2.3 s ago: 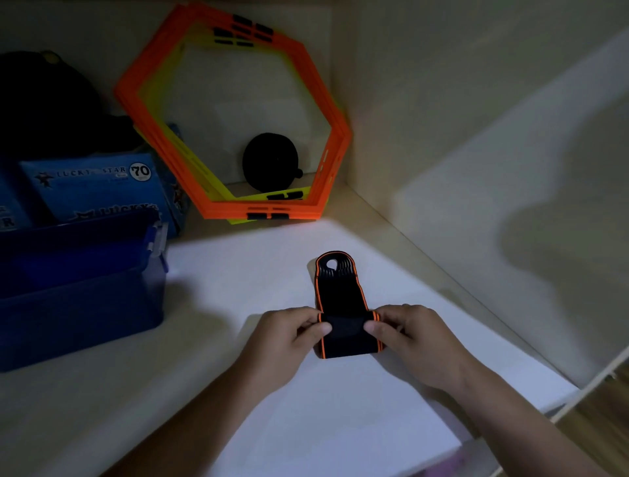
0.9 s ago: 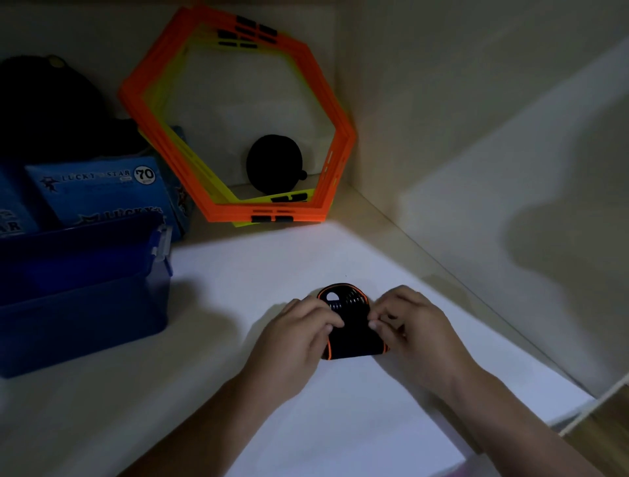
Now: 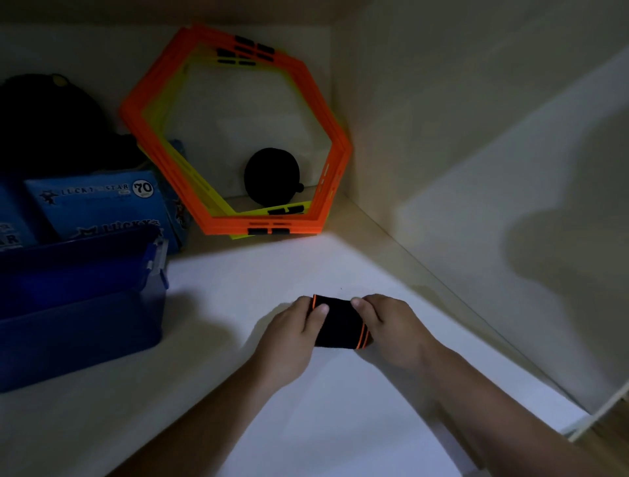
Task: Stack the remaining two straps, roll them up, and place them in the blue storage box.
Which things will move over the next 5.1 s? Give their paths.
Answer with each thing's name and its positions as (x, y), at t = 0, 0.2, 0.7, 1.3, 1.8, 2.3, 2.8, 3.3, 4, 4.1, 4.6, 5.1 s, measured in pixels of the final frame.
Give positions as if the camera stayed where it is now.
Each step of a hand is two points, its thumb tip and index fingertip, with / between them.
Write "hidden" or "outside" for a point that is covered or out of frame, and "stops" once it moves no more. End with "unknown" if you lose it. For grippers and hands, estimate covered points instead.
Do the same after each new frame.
black straps with orange trim: (341, 323) (349, 321) (351, 318) (315, 336) (294, 365) (240, 344) (114, 312) (27, 284) (8, 340) (25, 340) (60, 338) outside
blue storage box: (77, 308) (77, 308) (77, 308) (77, 308) (77, 308) (77, 308) (53, 310) (67, 307) (56, 305) (52, 306) (34, 310) (22, 309)
left hand: (322, 305)/(318, 318) (331, 299)/(339, 295) (336, 337)/(337, 307) (299, 346)/(293, 300) (274, 362)/(300, 345) (232, 350)/(231, 323) outside outside outside outside outside outside
right hand: (357, 298)/(361, 326) (354, 281)/(346, 294) (369, 281)/(352, 302) (323, 331)/(316, 318) (339, 359)/(327, 372) (267, 353)/(250, 311) (173, 319)/(151, 281) (123, 288)/(97, 257) (90, 316)/(93, 297) (102, 319)/(109, 299) (134, 312)/(137, 304) (155, 254)/(176, 249)

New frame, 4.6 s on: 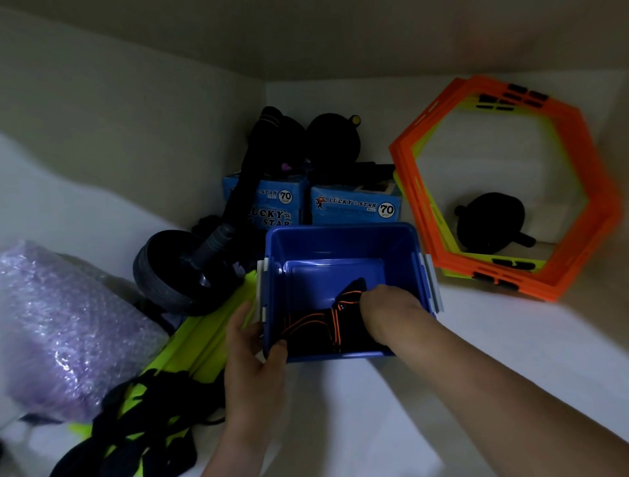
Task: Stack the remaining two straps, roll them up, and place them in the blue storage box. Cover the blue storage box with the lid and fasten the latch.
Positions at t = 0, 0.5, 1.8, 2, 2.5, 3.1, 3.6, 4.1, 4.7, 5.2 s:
black straps with orange trim: (351, 319) outside outside outside outside hidden hidden hidden hidden hidden
blue storage box: (344, 291) (346, 289) outside outside hidden hidden hidden hidden hidden hidden
left hand: (279, 345)/(252, 305) (279, 337)/(251, 303) (439, 466)/(370, 406) outside/(378, 422) outside/(378, 419) unknown
right hand: (382, 316)/(377, 309) (442, 280)/(447, 279) outside outside outside unknown

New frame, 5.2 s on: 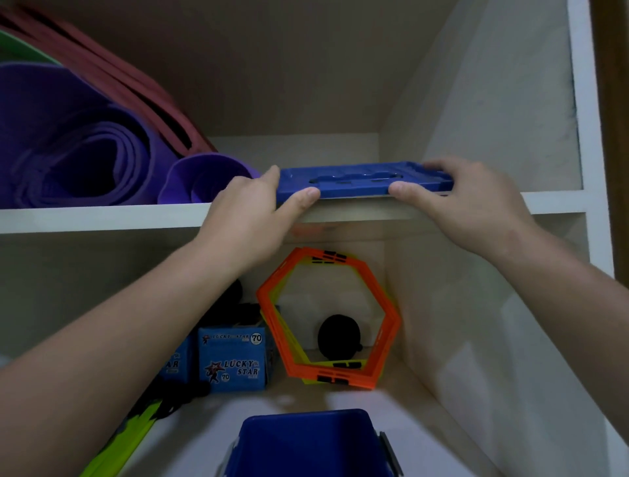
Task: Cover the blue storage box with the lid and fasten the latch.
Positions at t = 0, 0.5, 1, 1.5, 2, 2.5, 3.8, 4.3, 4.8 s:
blue lid with handle: (360, 180) (349, 202) (339, 318) (314, 416) (307, 442) (305, 456) stops
left hand: (314, 185)/(280, 175) (293, 260)/(228, 189) (281, 429)/(216, 335) outside/(214, 421) outside/(242, 436) outside/(240, 459) (293, 471)/(285, 419) outside/(303, 433) outside/(301, 431)
right hand: (395, 181)/(422, 162) (405, 264)/(447, 208) (387, 431)/(422, 372) outside/(388, 454) outside/(374, 465) outside/(368, 468) outside/(315, 421) outside/(306, 430) outside/(306, 429)

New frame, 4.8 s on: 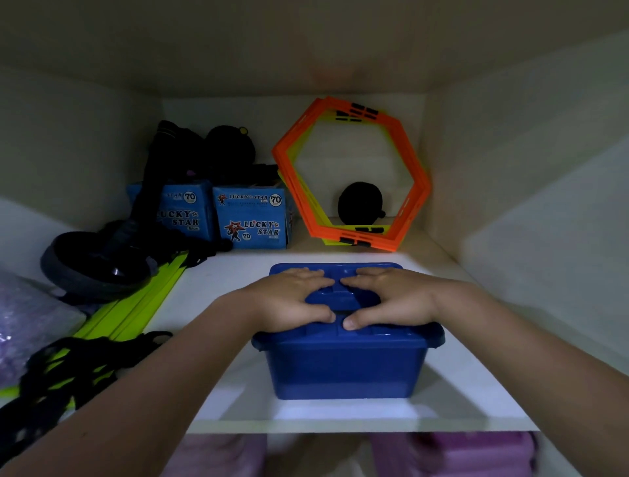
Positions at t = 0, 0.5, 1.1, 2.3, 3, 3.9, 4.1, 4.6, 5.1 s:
blue storage box: (346, 364) (346, 364) (346, 364) (346, 364) (346, 364) (346, 364) (346, 364) (346, 363) (304, 340)
blue lid with handle: (342, 300) (340, 303) (330, 301) (365, 304) (356, 308) (351, 303) (358, 303) (353, 303) (296, 282)
left hand: (337, 314)/(334, 278) (236, 305)/(250, 311) (264, 293)/(273, 301) (381, 306)/(381, 292) (421, 319)/(400, 284) (420, 322)/(395, 284) (405, 300)/(398, 297) (313, 346)/(271, 289) (262, 317)/(231, 272)
right hand: (344, 324)/(340, 276) (327, 299)/(328, 268) (300, 325)/(301, 280) (452, 298)/(439, 304) (420, 299)/(415, 300) (402, 290)/(393, 295) (425, 287)/(417, 298) (403, 353)/(425, 296) (333, 323)/(342, 272)

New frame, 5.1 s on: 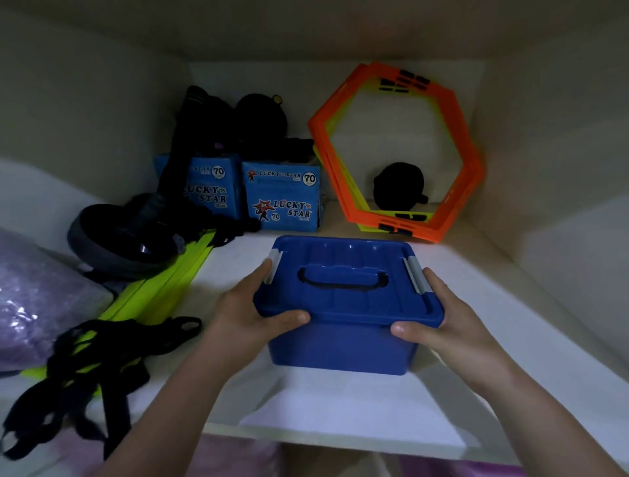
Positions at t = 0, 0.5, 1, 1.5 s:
blue storage box: (342, 338) (277, 287) (262, 257) (257, 250)
blue lid with handle: (344, 277) (269, 237) (253, 215) (251, 209)
left hand: (304, 315)/(268, 259) (234, 259)/(215, 225) (225, 234)/(208, 208) (222, 226)/(215, 201)
right hand: (389, 331)/(401, 270) (300, 272)/(309, 233) (284, 238)/(290, 215) (272, 229)/(289, 211)

